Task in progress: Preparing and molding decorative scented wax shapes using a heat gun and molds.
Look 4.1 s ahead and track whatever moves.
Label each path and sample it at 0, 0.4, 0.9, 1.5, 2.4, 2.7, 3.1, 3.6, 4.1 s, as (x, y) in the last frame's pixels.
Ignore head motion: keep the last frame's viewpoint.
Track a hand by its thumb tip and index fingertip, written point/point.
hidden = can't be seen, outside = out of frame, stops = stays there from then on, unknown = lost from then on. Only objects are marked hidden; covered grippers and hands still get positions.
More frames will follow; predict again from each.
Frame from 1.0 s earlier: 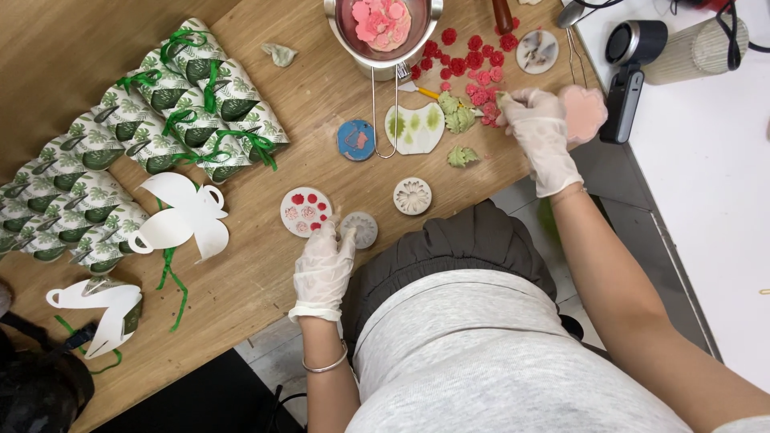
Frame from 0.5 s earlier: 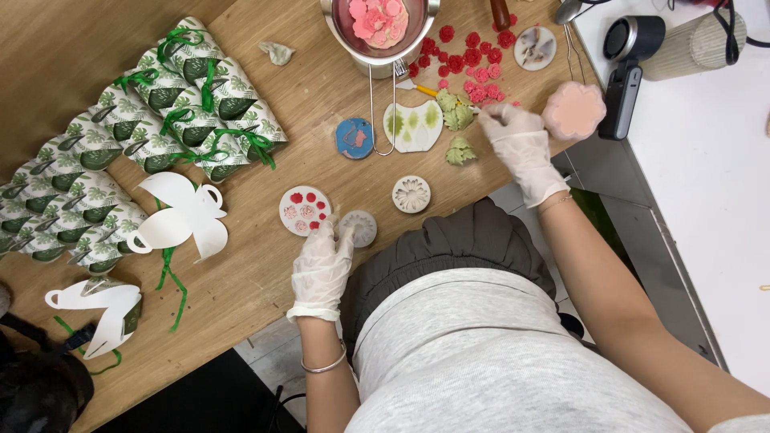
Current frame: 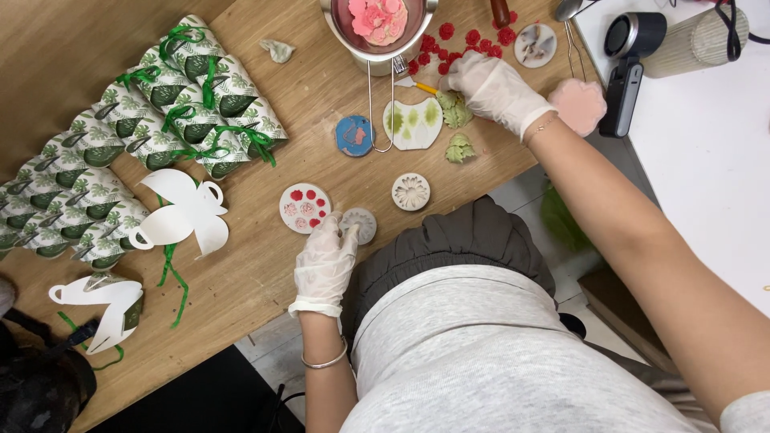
bunch of small pink wax flowers: hidden (495, 115) (495, 115) (495, 115) (504, 115) (504, 111) (466, 74) (393, 13) hidden
right hand: (473, 87)/(445, 83) (501, 79)/(485, 76) (491, 115)/(501, 102) (426, 21)/outside (512, 116)/(515, 104) (511, 112)/(511, 103) (481, 78)/(473, 61) outside (534, 107)/(531, 100)

